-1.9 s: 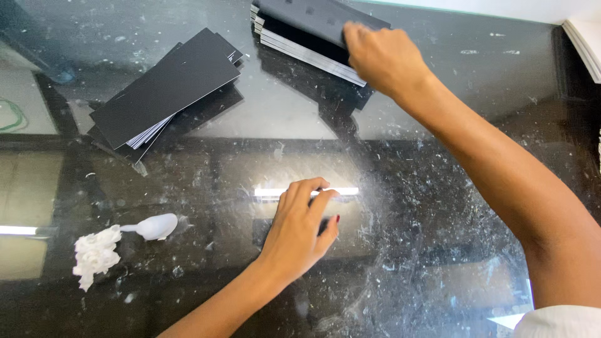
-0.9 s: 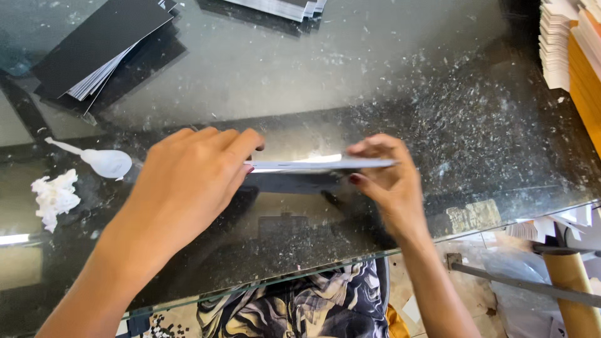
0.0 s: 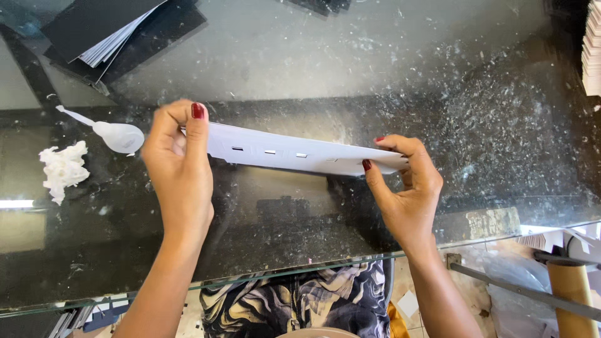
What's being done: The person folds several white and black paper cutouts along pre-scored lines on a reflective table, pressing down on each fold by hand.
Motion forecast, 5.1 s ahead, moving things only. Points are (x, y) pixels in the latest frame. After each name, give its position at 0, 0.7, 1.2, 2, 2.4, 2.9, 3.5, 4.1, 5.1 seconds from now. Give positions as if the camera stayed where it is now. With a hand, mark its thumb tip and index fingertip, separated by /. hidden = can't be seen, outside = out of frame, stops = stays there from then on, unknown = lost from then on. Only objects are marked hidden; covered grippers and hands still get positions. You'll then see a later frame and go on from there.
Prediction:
bunch of black-and-white paper cutouts with five square holes: (299, 153) (295, 150) (299, 153) (295, 154) (300, 173) (301, 208) (316, 167) (310, 168) (304, 165)
left hand: (199, 110)/(204, 122) (181, 127)/(197, 137) (183, 133)/(204, 128) (185, 131)/(200, 129) (252, 169)/(273, 166) (270, 235)/(274, 235) (281, 160)/(256, 157) (215, 143)/(218, 151) (190, 142)/(203, 123)
right hand: (370, 161)/(380, 145) (367, 156)/(379, 149) (373, 159)/(382, 155) (373, 159)/(379, 163) (377, 168)/(376, 170) (359, 248)/(354, 236) (404, 165)/(404, 164) (372, 169)/(390, 162) (374, 170)/(380, 174)

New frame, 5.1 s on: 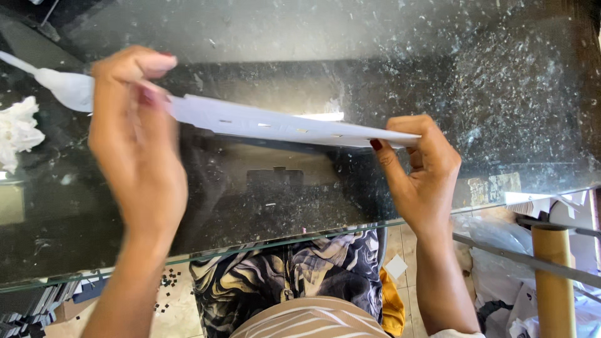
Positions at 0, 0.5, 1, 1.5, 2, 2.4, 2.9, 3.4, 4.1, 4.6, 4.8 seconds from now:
bunch of black-and-white paper cutouts with five square holes: (299, 129) (293, 176) (291, 178) (291, 174) (290, 176) (291, 178) (288, 173) (291, 180) (375, 92) (332, 168) (328, 177)
left hand: (152, 91)/(171, 71) (261, 213)/(270, 209) (253, 223)/(266, 208) (251, 204)/(260, 174) (371, 264)/(356, 211) (266, 249)/(265, 207) (236, 206)/(248, 190) (240, 216)/(252, 211) (346, 174)/(337, 142) (303, 200)/(312, 174) (292, 219)/(311, 183)
right hand: (377, 134)/(385, 139) (333, 229)/(334, 216) (330, 218)/(320, 204) (318, 197)/(330, 178) (365, 221)/(351, 198) (370, 219)/(352, 200) (342, 199)/(356, 204) (348, 210)/(343, 209) (323, 208)/(328, 199) (310, 252)/(300, 230) (342, 265)/(329, 239)

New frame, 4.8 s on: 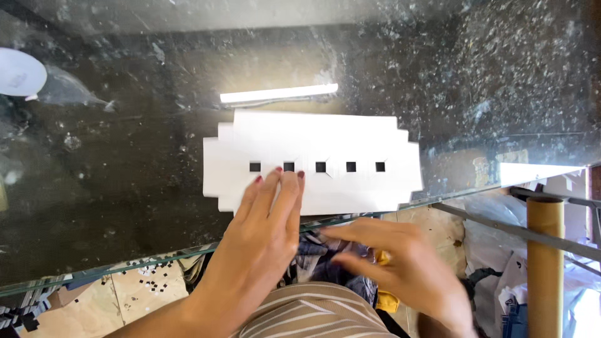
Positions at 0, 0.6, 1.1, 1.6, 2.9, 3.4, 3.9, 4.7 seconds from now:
bunch of black-and-white paper cutouts with five square holes: (318, 164) (311, 167) (309, 160) (310, 161) (309, 169) (302, 161) stops
left hand: (280, 211)/(299, 171) (283, 203)/(283, 197) (252, 193)/(270, 179) (378, 248)/(358, 174) (264, 210)/(272, 201) (258, 197)/(266, 200) (257, 191)/(296, 191) (251, 220)/(289, 199)
right hand: (335, 262)/(320, 233) (343, 224)/(343, 201) (356, 183)/(359, 178) (366, 208)/(362, 187) (331, 208)/(333, 202) (328, 198)/(321, 192) (337, 194)/(323, 204) (359, 220)/(354, 196)

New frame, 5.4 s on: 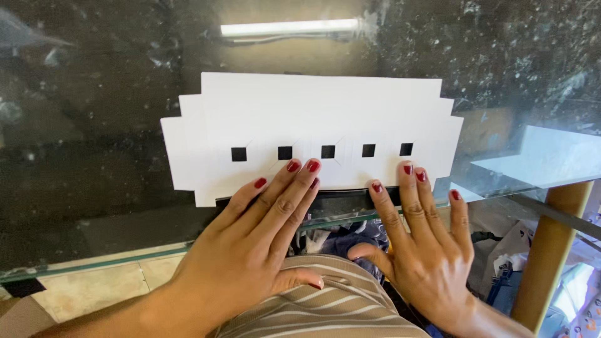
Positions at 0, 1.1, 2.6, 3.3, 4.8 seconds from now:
bunch of black-and-white paper cutouts with five square holes: (324, 141) (324, 142) (328, 137) (329, 138) (315, 126)
left hand: (328, 286)/(316, 180) (259, 258)/(247, 186) (278, 289)/(265, 279) (290, 262)/(298, 247) (256, 232)/(314, 195)
right hand: (346, 255)/(375, 180) (378, 220)/(385, 195) (342, 260)/(343, 245) (352, 230)/(348, 221) (343, 220)/(338, 186)

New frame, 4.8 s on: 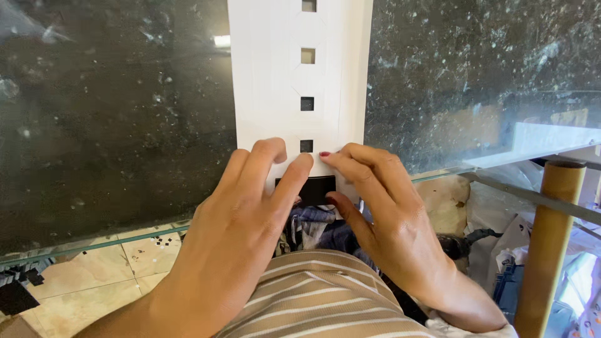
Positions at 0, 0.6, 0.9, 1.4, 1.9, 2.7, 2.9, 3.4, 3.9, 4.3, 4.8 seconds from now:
bunch of black-and-white paper cutouts with five square holes: (304, 100) (303, 44) (304, 51) (306, 42) (305, 48) (277, 77) (317, 113) (299, 88) (297, 87) (288, 91) (317, 76)
left hand: (251, 208)/(306, 166) (286, 191)/(293, 181) (284, 199)/(299, 179) (282, 198)/(276, 129) (268, 167)/(266, 163) (178, 89)/(202, 53) (181, 134)/(200, 107) (255, 236)/(246, 194) (235, 213)/(241, 190) (242, 210)/(243, 198) (213, 186)/(237, 170)
right hand: (335, 191)/(328, 156) (337, 191)/(325, 180) (328, 167)/(322, 163) (327, 163)/(326, 158) (338, 170)/(334, 179) (432, 105)/(412, 112) (433, 123)/(432, 109) (317, 230)/(332, 177) (312, 214)/(312, 197) (321, 208)/(303, 201) (291, 219)/(299, 200)

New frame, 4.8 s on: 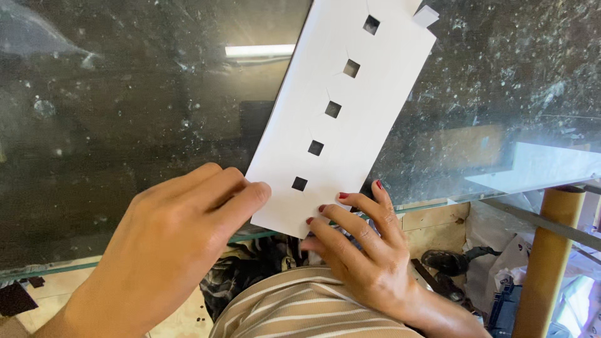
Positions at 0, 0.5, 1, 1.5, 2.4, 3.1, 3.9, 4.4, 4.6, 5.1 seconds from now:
bunch of black-and-white paper cutouts with five square holes: (335, 108) (342, 109) (334, 110) (319, 113) (324, 111) (326, 110) (339, 107) (330, 161) (330, 172) (328, 174)
left hand: (232, 208)/(257, 194) (231, 179)/(263, 185) (267, 253)/(270, 190) (305, 239)/(282, 211) (309, 206)/(302, 197) (288, 229)/(299, 216) (215, 149)/(227, 156) (268, 230)/(272, 201) (253, 220)/(272, 206) (266, 234)/(251, 211)
right hand: (303, 241)/(313, 224) (312, 229)/(313, 217) (344, 203)/(331, 204) (333, 234)/(340, 229) (335, 216)/(339, 200) (326, 222)/(332, 216) (335, 256)/(352, 202) (352, 225)/(362, 199) (367, 219)/(362, 207) (379, 228)/(378, 213)

